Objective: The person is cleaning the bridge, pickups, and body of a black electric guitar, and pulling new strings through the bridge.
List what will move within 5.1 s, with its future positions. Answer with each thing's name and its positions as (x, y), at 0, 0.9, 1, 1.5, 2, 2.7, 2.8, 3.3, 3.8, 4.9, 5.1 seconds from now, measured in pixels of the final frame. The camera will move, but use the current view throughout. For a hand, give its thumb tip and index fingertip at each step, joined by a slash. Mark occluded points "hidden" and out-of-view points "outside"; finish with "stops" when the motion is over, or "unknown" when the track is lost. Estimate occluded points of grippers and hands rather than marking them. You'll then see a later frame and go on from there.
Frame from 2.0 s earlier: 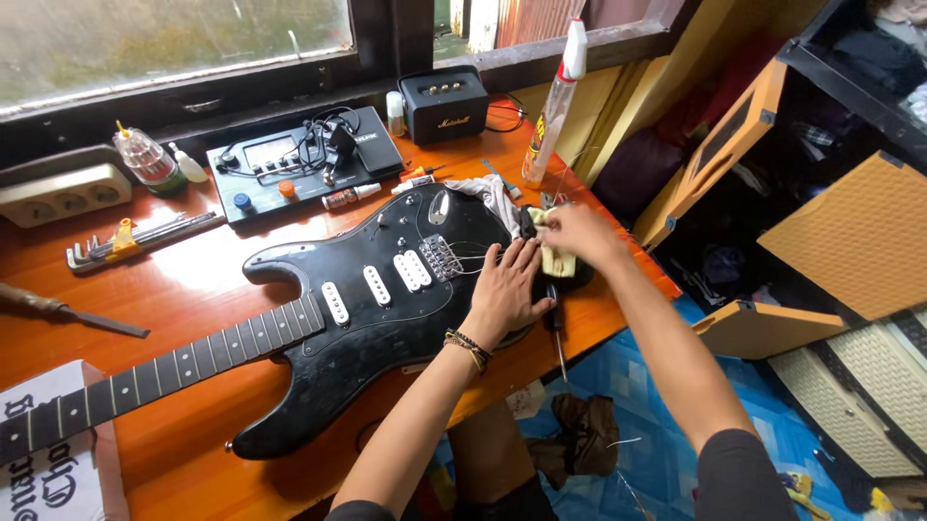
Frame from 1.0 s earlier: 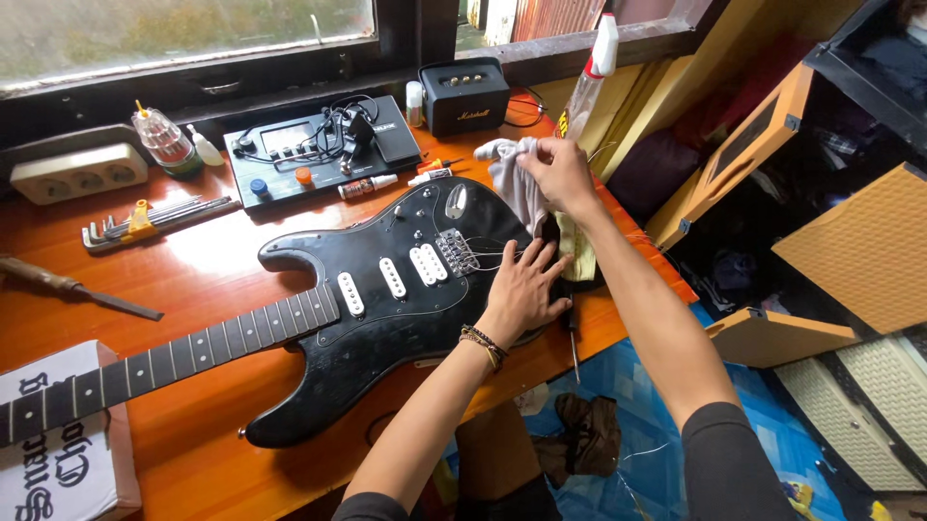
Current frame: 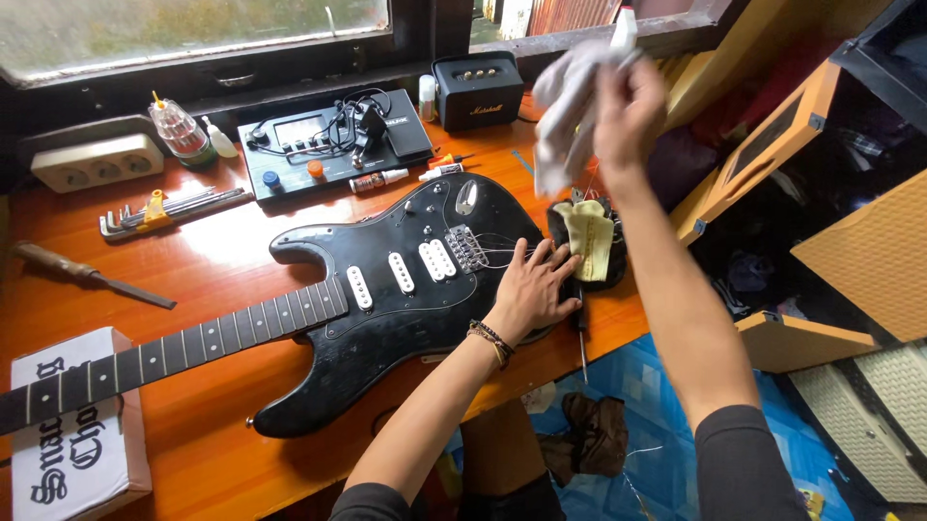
light grey cloth: (565, 113) (560, 121) (558, 126) (437, 156) (246, 309) (230, 326) (233, 321) (203, 347) stops
clear Kit spray bottle: (624, 29) (624, 29) (624, 29) (624, 29) (624, 29) (624, 29) (624, 29) (624, 29) (578, 118) (472, 314) (465, 318)
left hand: (583, 302)/(579, 254) (592, 300)/(590, 249) (594, 310)/(595, 258) (477, 327)/(458, 309) (220, 321)/(229, 267) (251, 347)/(226, 289) (256, 350)/(246, 293) (353, 269)/(366, 245) (398, 273)/(399, 239) (391, 278)/(392, 248) (391, 277)/(392, 250)
right hand: (599, 58)/(599, 76) (580, 57)/(576, 55) (578, 64)/(575, 61) (464, 133)/(455, 121) (395, 362)/(375, 336) (569, 365)/(566, 368) (578, 357)/(590, 374) (575, 173)/(597, 159) (582, 73)/(614, 54) (453, 277)/(472, 281) (451, 276)/(473, 280)

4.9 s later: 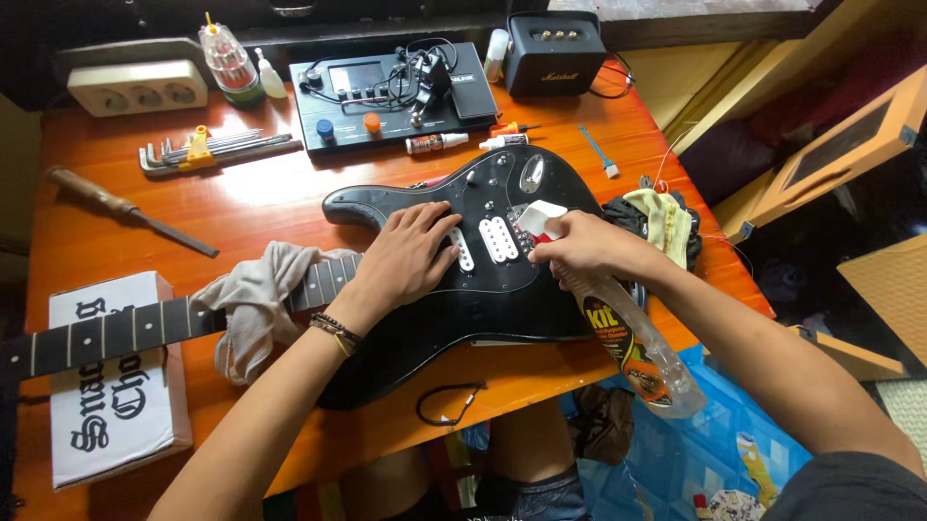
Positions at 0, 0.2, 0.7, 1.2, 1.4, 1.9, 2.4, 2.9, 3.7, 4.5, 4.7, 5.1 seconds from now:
clear Kit spray bottle: (620, 321) (613, 322) (608, 321) (613, 326) (608, 318) (609, 308) (609, 305) (609, 303) (616, 316) (628, 331) (629, 330) (636, 338)
right hand: (527, 259)/(544, 265) (523, 257)/(544, 265) (526, 252)/(542, 259) (531, 254)/(546, 257) (527, 249)/(542, 248) (533, 243)/(544, 236) (529, 240)/(549, 227) (530, 237)/(548, 223) (532, 249)/(548, 242) (542, 264)/(552, 264) (545, 266)/(555, 266) (549, 272)/(560, 272)

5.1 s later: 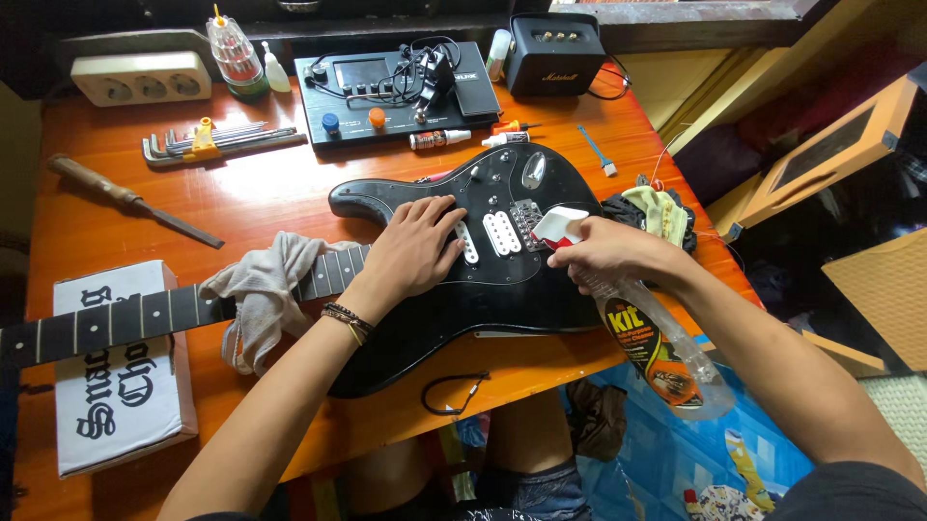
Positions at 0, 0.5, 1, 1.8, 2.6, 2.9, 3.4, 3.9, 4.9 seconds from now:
clear Kit spray bottle: (639, 327) (636, 326) (637, 326) (675, 224) (655, 79) (657, 80) (671, 81) stops
small blue brush: (597, 151) (597, 151) (597, 151) (597, 151) (597, 151) (597, 151) (597, 151) (597, 151) (538, 172)
right hand: (554, 265)/(563, 264) (551, 265)/(560, 259) (547, 266)/(559, 257) (610, 138)/(623, 149) (652, 14)/(689, 17) (651, 27)/(671, 32) (652, 56)/(679, 48) (627, 101)/(630, 99) (528, 192)/(530, 186)

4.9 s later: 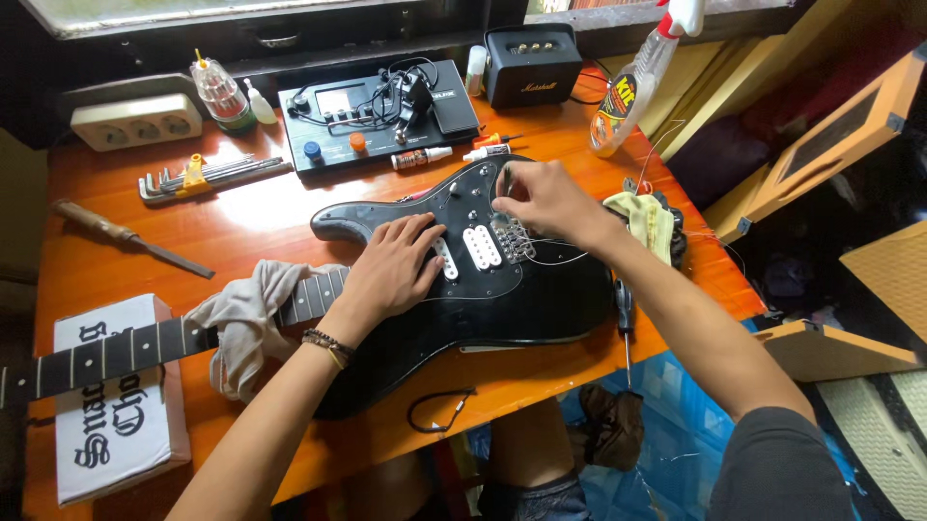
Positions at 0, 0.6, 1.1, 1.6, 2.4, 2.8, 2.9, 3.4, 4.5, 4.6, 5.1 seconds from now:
small blue brush: (507, 188) (508, 200) (509, 198) (506, 196) (509, 211) (501, 199) (506, 208) (508, 220) (506, 198) (508, 216) (502, 195)
right hand: (499, 209)/(501, 202) (499, 222)/(505, 224) (498, 224)/(504, 227) (497, 224)/(502, 226) stops

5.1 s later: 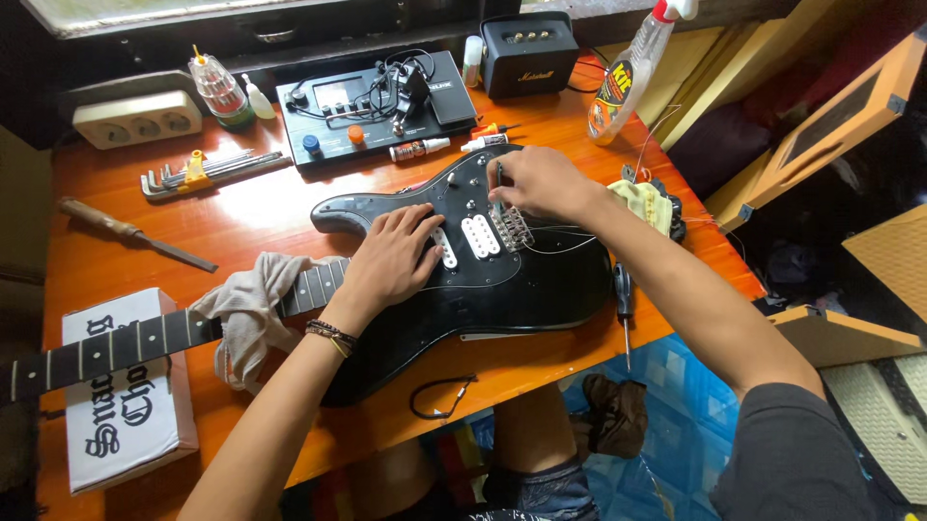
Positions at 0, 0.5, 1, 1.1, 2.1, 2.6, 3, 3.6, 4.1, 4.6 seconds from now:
right hand: (490, 216)/(500, 213) (490, 218)/(501, 212) (484, 209)/(496, 207) (485, 208)/(496, 206) (487, 205)/(502, 203) (493, 192)/(503, 193) (485, 192)/(496, 191) (494, 187)/(502, 188) (491, 187)/(499, 188) (489, 190)/(497, 192)

